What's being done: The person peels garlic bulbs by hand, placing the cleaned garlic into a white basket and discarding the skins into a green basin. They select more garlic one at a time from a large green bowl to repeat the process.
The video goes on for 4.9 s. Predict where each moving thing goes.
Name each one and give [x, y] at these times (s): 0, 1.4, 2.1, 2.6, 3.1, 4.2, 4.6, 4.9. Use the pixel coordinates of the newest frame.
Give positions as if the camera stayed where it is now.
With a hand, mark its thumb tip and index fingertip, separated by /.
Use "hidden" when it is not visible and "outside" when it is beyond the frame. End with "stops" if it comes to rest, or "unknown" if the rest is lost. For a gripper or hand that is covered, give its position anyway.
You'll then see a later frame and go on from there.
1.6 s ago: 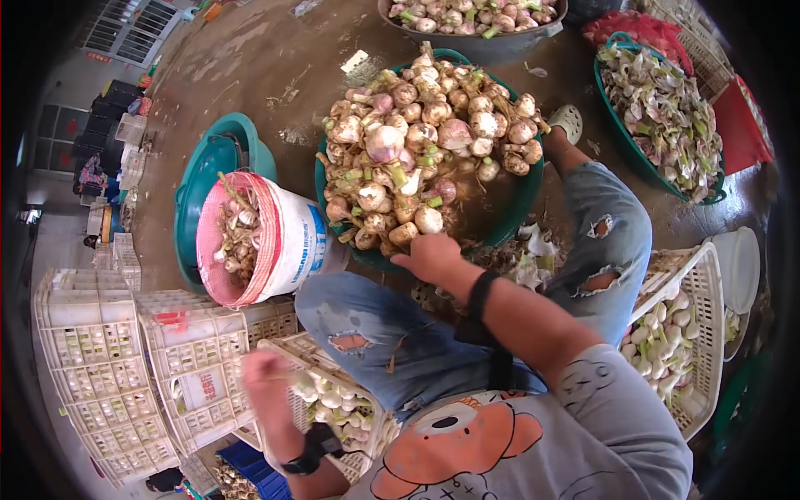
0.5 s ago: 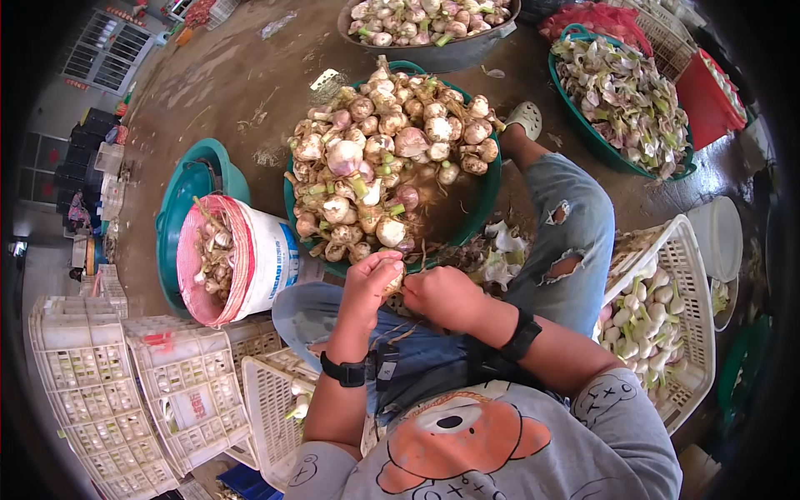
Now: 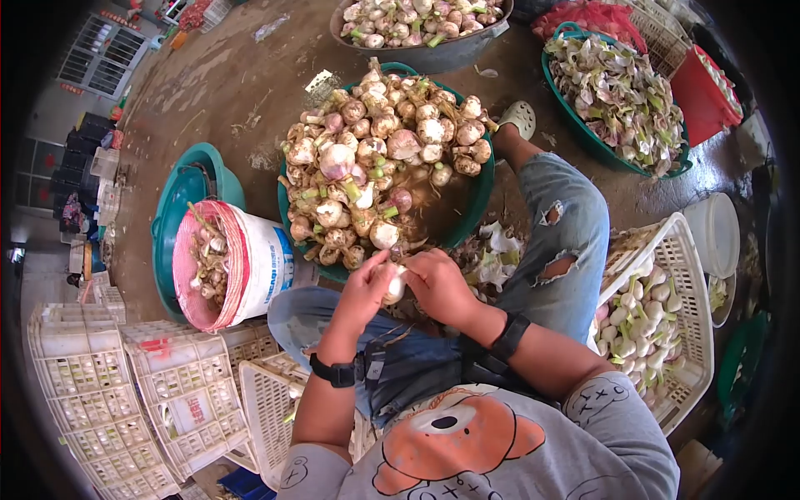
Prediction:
garlic bulb: [384, 234] [375, 248] [378, 257] [380, 267] [391, 275] [337, 299] [316, 328] hidden
left hand: [387, 265]/[386, 249] [354, 289]/[323, 267] [363, 235]/[376, 244] [365, 242]/[388, 243] [388, 253]/[393, 234] [306, 271]/[323, 279] [263, 293]/[283, 309] [253, 371]/[254, 369]
right hand: [403, 271]/[406, 268] [385, 260]/[371, 230] [403, 279]/[413, 275] [403, 275]/[406, 271] [406, 273]/[416, 270] [477, 243]/[464, 250] [387, 347]/[384, 336] [400, 236]/[396, 228]

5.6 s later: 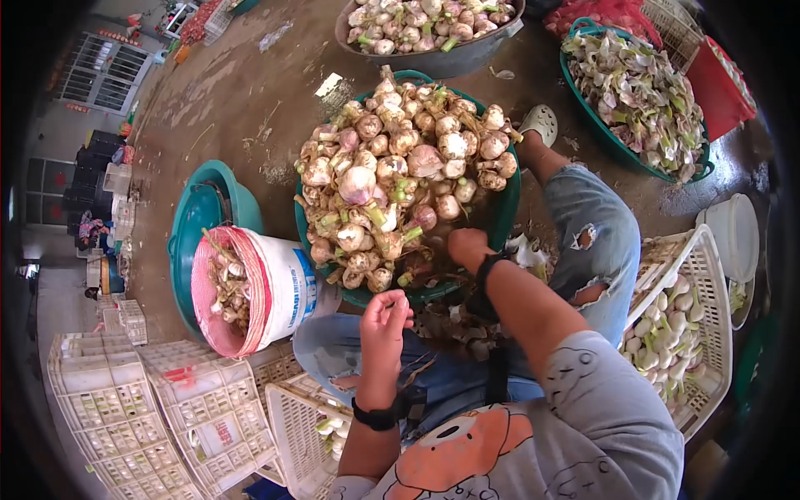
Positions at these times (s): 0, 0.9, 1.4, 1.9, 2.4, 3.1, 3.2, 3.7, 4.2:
garlic bulb: hidden [438, 300] [418, 282] [305, 403] hidden hidden hidden hidden hidden
garlic bulb: hidden hidden hidden hidden [435, 243] [428, 286] [433, 295] [410, 278] [400, 292]
left hand: [402, 299]/[404, 296] [435, 279]/[439, 266] [398, 280]/[403, 270] [289, 384]/[293, 382] [376, 291]/[376, 282] [414, 268]/[428, 265] [423, 274]/[430, 268] [391, 278]/[397, 270] [372, 284]/[384, 284]
right hand: [454, 245]/[458, 246] [448, 283]/[451, 285] [457, 302]/[445, 300] [492, 275]/[482, 268] [454, 252]/[459, 251] [448, 281]/[444, 288] [445, 284]/[445, 281] [456, 290]/[442, 292] [429, 305]/[448, 308]

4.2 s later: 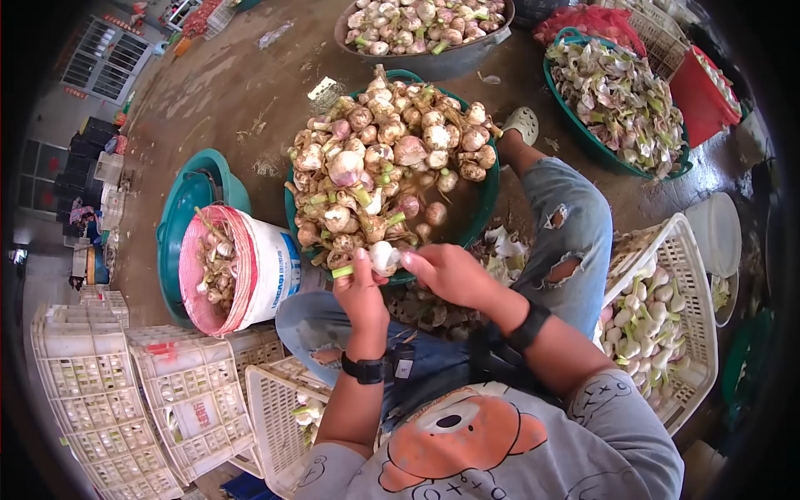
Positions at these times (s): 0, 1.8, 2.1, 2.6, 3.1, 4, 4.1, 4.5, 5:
small garlic bulb: hidden [409, 264] [411, 259] [416, 252] [384, 247] hidden hidden hidden hidden
garlic bulb: [435, 214] [435, 214] [435, 214] [435, 214] [435, 214] [396, 242] [392, 244] [380, 253] [397, 265]
left hand: [355, 250]/[367, 252] [405, 241]/[414, 244] [409, 241]/[419, 242] [419, 260]/[415, 247] [367, 251]/[379, 248] [359, 250]/[357, 242] [374, 250]/[365, 243] [394, 241]/[382, 240] [389, 248]/[398, 249]
right hand: [408, 266]/[426, 274] [414, 266]/[420, 273] [419, 274]/[430, 277] [427, 247]/[425, 250] [436, 267]/[427, 272] [437, 225]/[435, 218] [434, 236]/[435, 226] [406, 265]/[403, 253] [420, 265]/[419, 273]

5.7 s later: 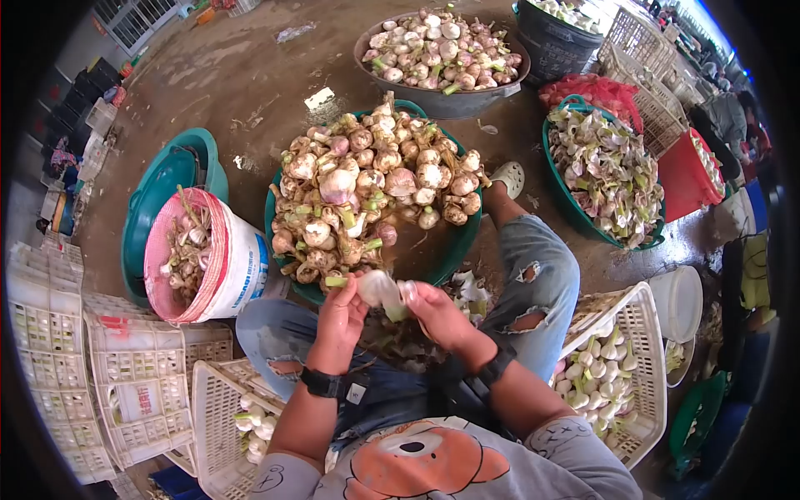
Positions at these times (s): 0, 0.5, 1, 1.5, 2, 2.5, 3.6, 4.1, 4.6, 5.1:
garlic bulb: [372, 287] [346, 280] [490, 294] hidden hidden hidden hidden hidden hidden hidden
garlic bulb: hidden hidden hidden hidden [388, 288] [386, 296] [377, 282] [352, 295] [269, 354] hidden
left hand: [357, 280]/[363, 277] [330, 275]/[342, 276] [317, 264]/[335, 267] [333, 276]/[344, 282] [388, 267]/[391, 274] [386, 271]/[394, 267] [366, 292]/[360, 293] [336, 290]/[344, 295] [253, 351]/[260, 347] [330, 285]/[338, 284]
right hand: [410, 290]/[399, 298] [505, 263]/[486, 259] [499, 239]/[420, 258] [384, 273]/[389, 271] [394, 307]/[405, 308] [405, 287]/[405, 296] [393, 298]/[401, 301] [452, 283]/[464, 288] [402, 281]/[411, 281] [411, 252]/[416, 248]

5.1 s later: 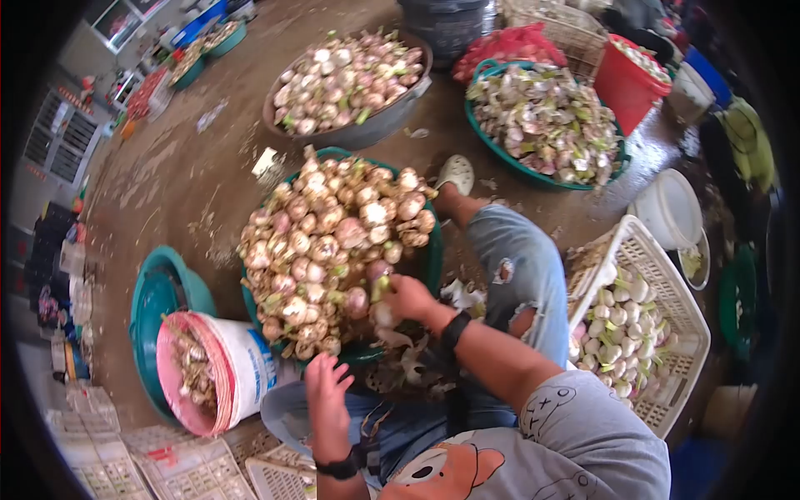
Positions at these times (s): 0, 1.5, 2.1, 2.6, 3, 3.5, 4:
garlic bulb: [384, 312] [379, 364] [389, 362] [384, 353] [387, 367] [393, 356] [363, 349]
left hand: [317, 365]/[326, 358] [366, 342]/[383, 357] [385, 343]/[393, 354] [396, 363]/[383, 335] [393, 374]/[375, 338] [373, 357]/[374, 352] [360, 365]/[348, 372]
right hand: [384, 297]/[388, 290] [402, 366]/[403, 360] [407, 364]/[412, 362] [397, 352]/[396, 351] [398, 354]/[395, 362] [401, 346]/[395, 356] [396, 365]/[408, 360]

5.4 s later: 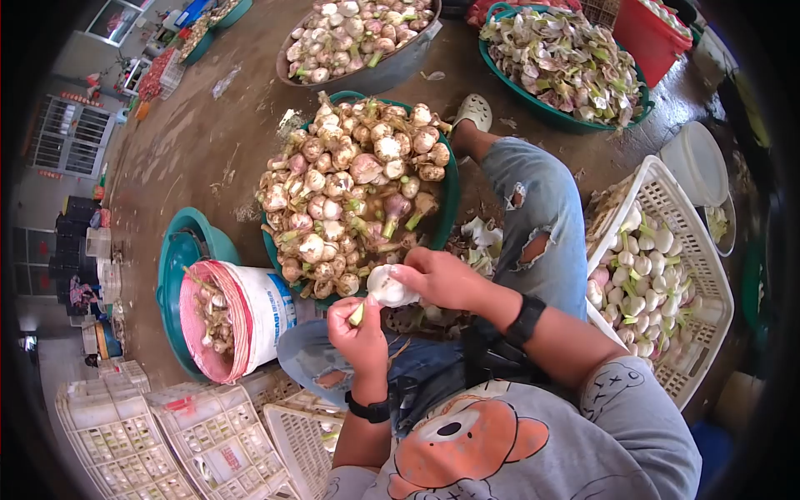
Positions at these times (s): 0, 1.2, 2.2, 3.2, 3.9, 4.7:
garlic bulb: [388, 286] [370, 280] [297, 427] hidden hidden hidden
left hand: [367, 300]/[358, 309] [354, 291]/[361, 313] [264, 426]/[271, 429] [371, 279]/[374, 280] [404, 307]/[365, 259] [402, 317]/[367, 266]
right hand: [399, 268]/[413, 278] [394, 292]/[409, 283] [421, 279]/[424, 272] [401, 298]/[402, 294] [393, 273]/[397, 280] [407, 301]/[411, 298]

